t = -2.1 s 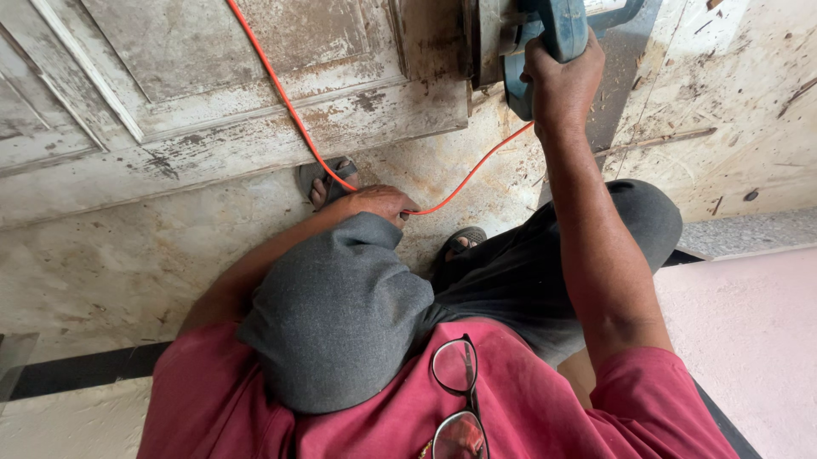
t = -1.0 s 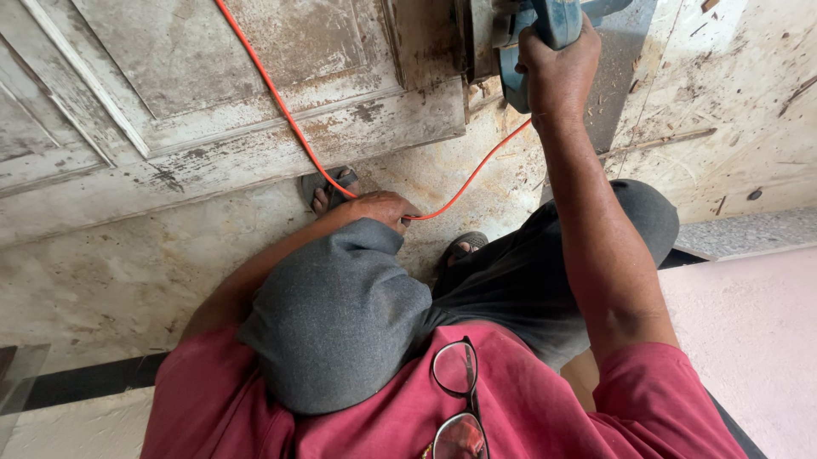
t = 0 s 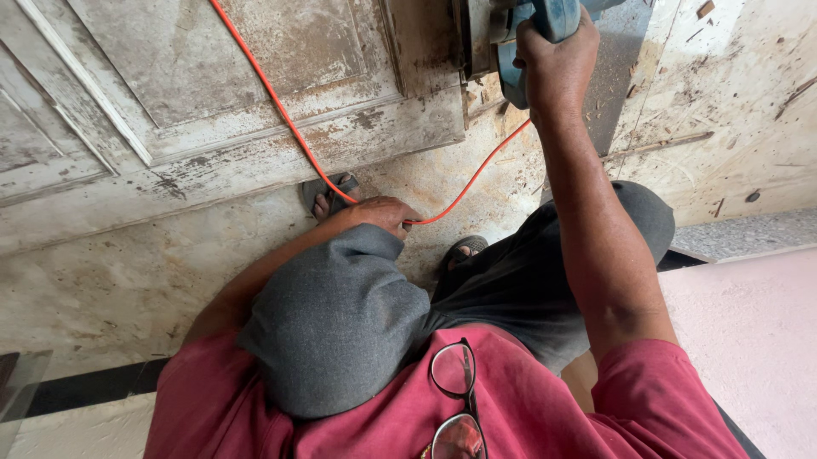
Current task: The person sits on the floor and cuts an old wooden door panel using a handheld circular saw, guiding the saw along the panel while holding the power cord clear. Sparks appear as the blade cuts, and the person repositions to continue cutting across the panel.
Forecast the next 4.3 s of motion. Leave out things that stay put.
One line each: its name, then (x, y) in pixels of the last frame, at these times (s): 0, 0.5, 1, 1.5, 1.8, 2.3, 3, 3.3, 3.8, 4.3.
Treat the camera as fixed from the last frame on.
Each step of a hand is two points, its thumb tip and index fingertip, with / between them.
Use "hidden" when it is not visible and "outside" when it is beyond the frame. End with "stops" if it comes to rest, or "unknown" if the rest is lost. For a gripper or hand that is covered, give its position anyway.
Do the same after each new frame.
blue circular saw: (522, 27) (524, 23) (524, 17) (518, 51) (514, 37) (521, 22) (521, 14) (522, 10) (521, 5) outside
right hand: (525, 29)/(535, 22) (527, 17)/(540, 17) (533, 13)/(544, 10) (536, 22)/(537, 31) (535, 12)/(541, 23) (538, 1)/(543, 11) outside/(541, 4) outside outside/(543, 1) outside

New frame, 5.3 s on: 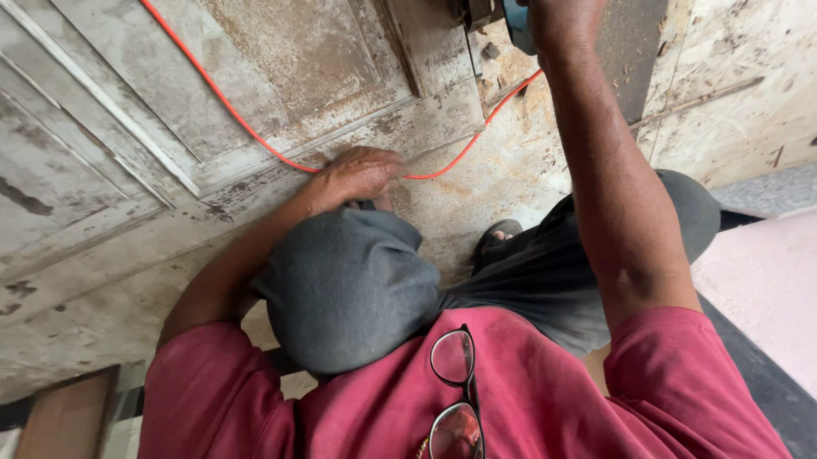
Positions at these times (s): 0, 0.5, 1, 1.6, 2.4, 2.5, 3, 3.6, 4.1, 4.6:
orange power cord: (296, 166) (306, 139) (240, 99) stops
left hand: (401, 194)/(414, 177) (413, 157)/(419, 145) (378, 142)/(382, 129) (354, 140)/(355, 128) outside outside outside outside outside outside

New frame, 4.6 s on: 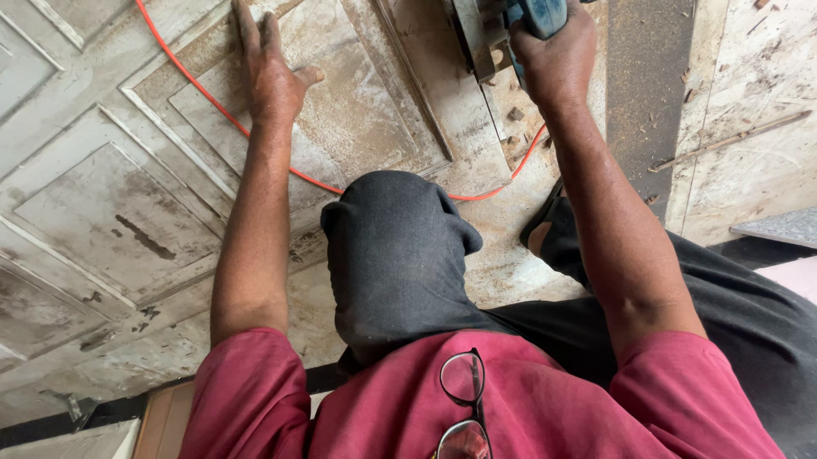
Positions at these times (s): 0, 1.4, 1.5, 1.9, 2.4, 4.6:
blue circular saw: (511, 23) outside outside outside outside hidden
right hand: (522, 28)/(535, 14) outside outside outside outside unknown

